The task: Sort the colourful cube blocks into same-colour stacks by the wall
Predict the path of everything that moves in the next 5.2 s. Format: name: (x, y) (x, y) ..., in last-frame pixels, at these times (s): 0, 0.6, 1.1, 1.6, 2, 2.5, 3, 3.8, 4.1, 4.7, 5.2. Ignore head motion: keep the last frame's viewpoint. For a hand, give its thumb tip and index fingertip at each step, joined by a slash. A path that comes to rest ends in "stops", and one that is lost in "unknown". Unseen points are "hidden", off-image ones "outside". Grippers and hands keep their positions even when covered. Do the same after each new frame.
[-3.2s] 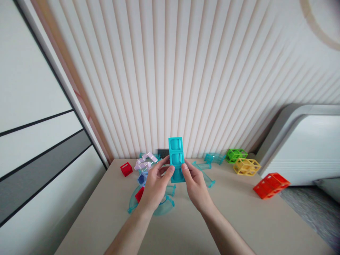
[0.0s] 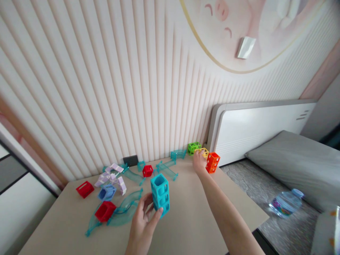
teal cube stack: (160, 195) (168, 189) (202, 180) (224, 175) (223, 173) (221, 177) (221, 177) (224, 173) (224, 171) (221, 172) (221, 172)
left hand: (160, 207)/(154, 194) (169, 202)/(161, 192) (170, 214)/(172, 198) (127, 215)/(133, 214) (117, 214)/(120, 212) (119, 212)/(122, 212) (120, 213)/(122, 212) (121, 213)/(124, 212) (117, 210)/(120, 209) (106, 202)/(101, 191) (112, 205)/(106, 193)
right hand: (198, 157)/(198, 152) (174, 195)/(172, 184) (199, 188)/(203, 183) (219, 178)/(225, 179) (216, 180)/(226, 175) (211, 156)/(213, 150) (211, 155)/(211, 153) (219, 176)/(230, 171) (219, 176)/(225, 172) (187, 184)/(186, 176) (121, 216)/(114, 210)

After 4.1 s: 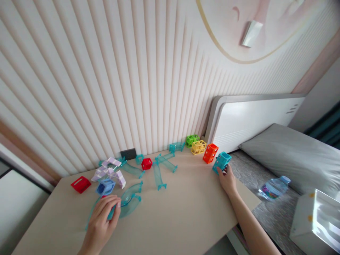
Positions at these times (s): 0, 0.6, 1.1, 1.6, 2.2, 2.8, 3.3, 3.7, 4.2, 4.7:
red cube block: (104, 198) (104, 198) (104, 198) (104, 198) (104, 198) (104, 198) (105, 206) (99, 205) (94, 200) (107, 203)
light blue cube block: (106, 187) (106, 187) (103, 187) (100, 188) (100, 192) (84, 200) stops
left hand: (118, 203)/(121, 202) (106, 196)/(100, 185) (113, 198)/(105, 187) (111, 198)/(110, 186) (105, 197)/(110, 191) (105, 198)/(112, 193) (103, 198)/(110, 196) (96, 198)/(107, 194) (100, 193)/(99, 185) (114, 200)/(112, 192)
right hand: (218, 166)/(223, 162) (188, 176)/(187, 168) (123, 209)/(115, 203) (131, 207)/(121, 205) (133, 202)/(124, 204) (135, 209)/(130, 209) (133, 214)/(128, 212) (132, 210)/(128, 209) (128, 208)/(125, 202) (144, 162)/(147, 155)

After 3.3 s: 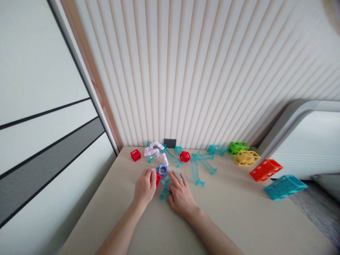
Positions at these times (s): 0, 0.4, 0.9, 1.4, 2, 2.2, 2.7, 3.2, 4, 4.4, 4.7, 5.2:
red cube block: (158, 178) (155, 176) (152, 171) (161, 177) (168, 184) (168, 185) (169, 184) (169, 185) (169, 186) stops
red cube block: (185, 157) (185, 157) (185, 157) (184, 155) (185, 153) (186, 152) (188, 150) (188, 150) (187, 151) (187, 150) (191, 150) (194, 157)
left hand: (154, 172)/(157, 172) (151, 169)/(156, 169) (154, 167)/(150, 161) (162, 177)/(160, 170) (169, 183)/(169, 176) (170, 184)/(169, 177) (170, 185)/(170, 178) (170, 185)/(170, 178) (171, 186)/(171, 179) (171, 188)/(172, 180) (172, 189)/(173, 181) (173, 189)/(170, 177)
right hand: (172, 195)/(168, 192) (171, 192)/(168, 189) (168, 188)/(167, 183) (184, 155)/(187, 149) (186, 153)/(186, 151) (188, 152)/(188, 149) (189, 154)/(185, 149) (191, 155)/(189, 152) (187, 155)/(182, 149) (188, 154)/(188, 144) (190, 150)/(191, 147) (192, 156)/(196, 151)

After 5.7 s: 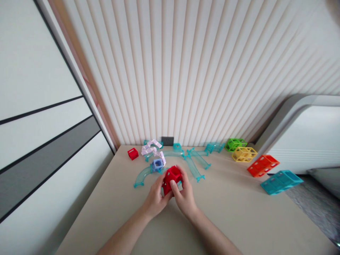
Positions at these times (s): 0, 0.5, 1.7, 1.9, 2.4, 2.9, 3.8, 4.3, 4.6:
red cube block: (168, 188) (167, 188) (170, 187) (169, 188) (168, 192) (166, 196) (178, 193) (175, 191) (171, 198)
red cube block: (174, 176) (167, 174) (170, 176) (169, 177) (169, 180) (165, 185) (170, 182) (171, 181) (170, 186)
red cube block: (133, 154) (133, 154) (133, 154) (133, 154) (134, 153) (128, 152) (161, 172) (165, 168) (168, 172)
left hand: (172, 188)/(169, 172) (165, 178)/(169, 169) (167, 183)/(165, 171) (166, 184)/(165, 172) (138, 154)/(134, 147) (131, 154)/(125, 149) (156, 178)/(159, 164) (164, 174)/(158, 160) (166, 176)/(162, 162)
right hand: (172, 180)/(176, 166) (172, 182)/(172, 169) (171, 186)/(174, 170) (171, 187)/(174, 171) (172, 191)/(174, 176) (169, 196)/(171, 180) (175, 182)/(170, 176) (174, 181)/(175, 169) (173, 182)/(172, 172)

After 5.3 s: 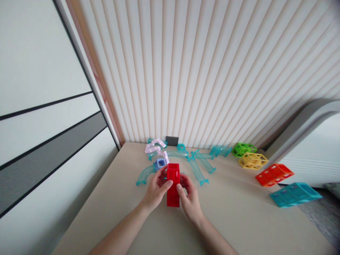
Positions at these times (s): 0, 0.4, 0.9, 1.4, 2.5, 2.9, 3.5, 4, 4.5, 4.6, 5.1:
red cube block: (173, 200) (173, 200) (176, 196) (179, 203) (257, 218) (272, 221) (292, 224) (307, 226) stops
red cube block: (173, 188) (174, 189) (177, 189) (184, 197) (269, 213) (247, 186) (273, 210) (325, 226) stops
red cube block: (173, 173) (176, 174) (178, 178) (185, 186) (276, 201) (253, 178) (282, 200) (339, 222) outside outside outside
left hand: (172, 180)/(170, 165) (174, 181)/(172, 168) (174, 188)/(174, 175) (179, 196)/(177, 181) (262, 209)/(249, 194) (246, 184)/(233, 174) (278, 214)/(263, 196) (217, 222)/(225, 230) (163, 194)/(168, 194) (158, 186)/(162, 186) (141, 178)/(142, 176)
right hand: (178, 183)/(177, 175) (179, 182)/(177, 176) (179, 188)/(179, 175) (235, 170)/(234, 162) (272, 225)/(282, 211) (301, 212)/(322, 211) (261, 214)/(268, 202) (317, 232)/(324, 225) (315, 231)/(328, 226) (313, 229)/(331, 228) (297, 236)/(323, 236)

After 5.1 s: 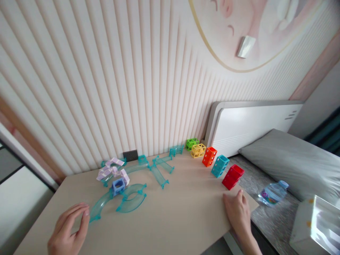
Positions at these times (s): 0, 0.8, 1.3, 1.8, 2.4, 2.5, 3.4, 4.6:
light blue cube block: (119, 186) (119, 186) (119, 184) (117, 183) (117, 183) (117, 182) (134, 195) (216, 189)
left hand: (87, 213)/(88, 210) (110, 210)/(115, 204) (114, 192)/(119, 179) (115, 187)/(116, 176) (115, 187)/(118, 176) (115, 187)/(118, 175) (133, 203)/(128, 188) (148, 222)/(153, 226)
right hand: (225, 193)/(236, 185) (148, 194)/(141, 192) (143, 199)/(135, 194) (143, 199)/(137, 197) (143, 200)/(137, 198) (143, 200)/(137, 198) (142, 209)/(142, 190) (217, 193)/(216, 183)

